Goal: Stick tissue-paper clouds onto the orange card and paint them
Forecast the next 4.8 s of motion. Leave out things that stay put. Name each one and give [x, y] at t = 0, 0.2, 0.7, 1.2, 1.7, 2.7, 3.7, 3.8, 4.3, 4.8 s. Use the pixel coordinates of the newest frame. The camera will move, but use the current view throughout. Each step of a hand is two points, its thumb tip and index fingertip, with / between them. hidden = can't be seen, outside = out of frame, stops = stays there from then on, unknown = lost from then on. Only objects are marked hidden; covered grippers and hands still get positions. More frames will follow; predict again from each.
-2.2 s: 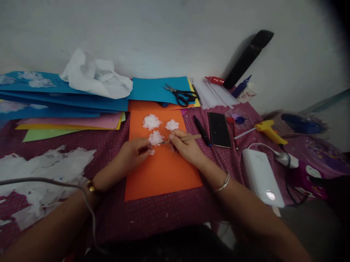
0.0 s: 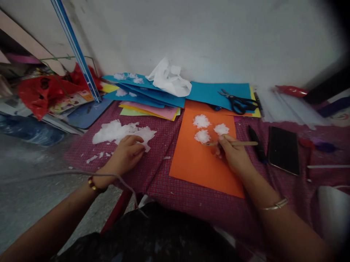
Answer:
wooden-handled paintbrush: [232, 143] [233, 143] [233, 143] [235, 141] [230, 143] [228, 145] [223, 148] [222, 149] [232, 145] [232, 145]
small white tissue piece: hidden [144, 150] [146, 148] [200, 133] [197, 135] [200, 140] [203, 137] [204, 137] hidden hidden
left hand: [142, 150]/[146, 151] [154, 138]/[152, 140] [145, 148]/[148, 149] [201, 130]/[196, 132] [198, 136]/[197, 134] [200, 138]/[198, 137] [200, 137]/[199, 137] [200, 137]/[199, 137] [188, 135]/[187, 135] [140, 154]/[138, 153]
right hand: [218, 136]/[219, 147] [219, 136]/[219, 146] [219, 135]/[220, 148] [227, 131]/[221, 141] [218, 134]/[215, 144] [215, 136]/[213, 146] [210, 141]/[207, 147] [209, 141]/[207, 147] [217, 136]/[214, 145] [220, 135]/[216, 145]

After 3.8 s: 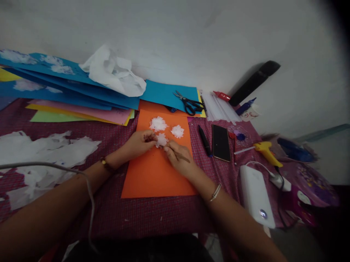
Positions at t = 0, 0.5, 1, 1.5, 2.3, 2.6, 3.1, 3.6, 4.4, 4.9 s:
wooden-handled paintbrush: [177, 154] [185, 148] [185, 149] [183, 149] [177, 153] [180, 149] [183, 147] [175, 157] [169, 156] [174, 162]
orange card with tissue clouds: [161, 154] [161, 154] [161, 154] [161, 154] [161, 154] [161, 154] [161, 154] [161, 154] [161, 154] [160, 168]
small white tissue piece: hidden hidden [64, 182] [64, 182] [154, 131] [150, 139] [157, 147] [162, 143] hidden hidden
left hand: [156, 143]/[156, 143] [141, 145]/[141, 144] [66, 186]/[63, 184] [54, 206]/[52, 194] [154, 134]/[154, 132] [152, 140]/[150, 141] [157, 144]/[156, 143] [157, 143]/[156, 142] [125, 137]/[125, 136] [50, 191]/[69, 180]
right hand: [165, 148]/[164, 153] [171, 142]/[170, 150] [173, 141]/[172, 150] [172, 143]/[172, 150] [165, 150]/[164, 156] [169, 143]/[167, 150] [172, 141]/[171, 148] [164, 151]/[163, 156] [163, 156]/[163, 160] [161, 158]/[162, 165]

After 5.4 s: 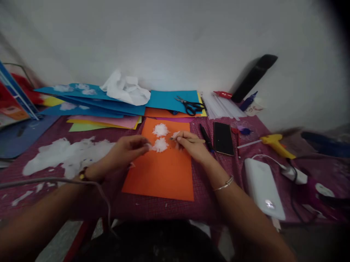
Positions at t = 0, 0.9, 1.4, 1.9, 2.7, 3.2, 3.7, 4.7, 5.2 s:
wooden-handled paintbrush: [188, 140] [183, 141] [183, 141] [181, 143] [185, 142] [183, 143] [185, 144] [183, 144] [182, 147]
small white tissue piece: [150, 147] [158, 157] [164, 152] [161, 147] hidden hidden hidden hidden hidden
left hand: [149, 150]/[148, 149] [160, 157]/[154, 158] [161, 153]/[160, 151] [158, 150]/[156, 149] [73, 133]/[70, 136] [64, 196]/[65, 185] [56, 175]/[48, 184] [127, 135]/[127, 131] [146, 144]/[146, 143]
right hand: [176, 137]/[176, 141] [170, 140]/[172, 146] [172, 139]/[175, 147] [169, 140]/[170, 148] [174, 138]/[176, 147] [172, 139]/[174, 147] [174, 140]/[176, 148] [174, 141]/[176, 150] [170, 144]/[172, 152]

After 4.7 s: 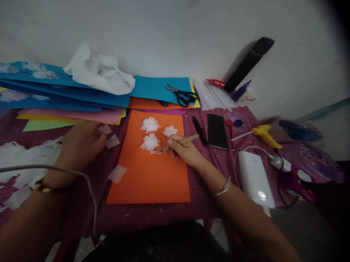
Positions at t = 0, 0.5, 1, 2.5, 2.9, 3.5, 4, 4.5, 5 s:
wooden-handled paintbrush: [178, 143] [177, 145] [179, 143] [178, 143] [179, 144] [176, 148] [166, 155] [178, 145] [175, 149]
white tissue square: [113, 142] [113, 142] [113, 142] [154, 152] [153, 150] [148, 150] [144, 149] [145, 151] [148, 154]
left hand: [108, 134]/[108, 129] [133, 144]/[134, 142] [141, 152]/[142, 156] [150, 150]/[148, 155] [152, 145]/[148, 148] [147, 147]/[142, 149] [140, 144]/[139, 143] [141, 149]/[144, 139] [142, 152]/[138, 153]
right hand: [167, 139]/[170, 149] [163, 143]/[165, 151] [167, 139]/[166, 147] [165, 139]/[166, 148] [167, 140]/[168, 150] [162, 144]/[163, 152] [157, 154]/[158, 159] [165, 140]/[167, 150] [160, 145]/[162, 153]

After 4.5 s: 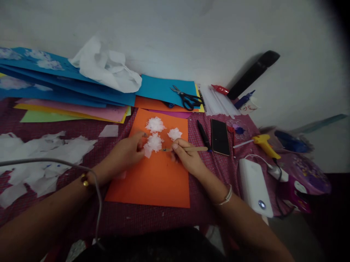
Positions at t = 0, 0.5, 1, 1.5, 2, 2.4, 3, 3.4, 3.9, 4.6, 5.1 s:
wooden-handled paintbrush: [184, 149] [181, 153] [179, 152] [175, 151] [175, 149] [178, 154] [167, 171] [178, 160] [183, 151] [163, 166] [173, 155]
white tissue square: [121, 175] [121, 175] [121, 175] [121, 175] [121, 175] [121, 175] [121, 175] [121, 175] [121, 175] [135, 149] [144, 147]
white tissue square: [148, 151] [152, 155] [151, 157] [140, 144] [149, 154] [153, 151] hidden hidden hidden hidden hidden
left hand: [145, 150]/[148, 139] [147, 153]/[143, 153] [149, 156]/[145, 157] [142, 144]/[144, 136] [149, 151]/[148, 152] [150, 149]/[148, 148] [146, 139]/[143, 141] [147, 140]/[143, 141] [128, 159]/[131, 156] [134, 152]/[133, 149] [143, 145]/[142, 147]
right hand: [172, 143]/[172, 153] [166, 147]/[167, 156] [165, 148]/[166, 157] [162, 147]/[162, 154] [163, 145]/[162, 152] [165, 149]/[164, 157] [157, 161]/[158, 165] [164, 154]/[164, 160] [169, 146]/[172, 156] [156, 163]/[151, 163] [162, 152]/[157, 153]

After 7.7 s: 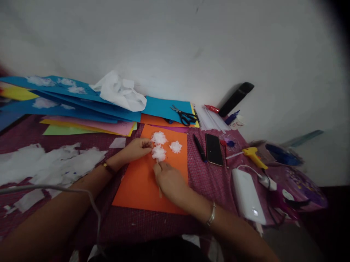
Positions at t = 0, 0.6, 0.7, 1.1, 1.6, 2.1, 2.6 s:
wooden-handled paintbrush: [159, 179] [192, 149] [194, 150] [185, 153] [192, 147] [187, 159] [173, 156]
left hand: [151, 150]/[151, 152] [150, 140]/[149, 141] [155, 145]/[154, 143] [156, 158]/[162, 155] [161, 168]/[168, 154] [156, 148]/[149, 153] [153, 147]/[146, 153]
right hand: [158, 174]/[156, 173] [185, 145]/[181, 147] [186, 144]/[182, 146] [179, 150]/[175, 152] [185, 143]/[181, 146] [185, 155]/[179, 156] [168, 155]/[169, 158]

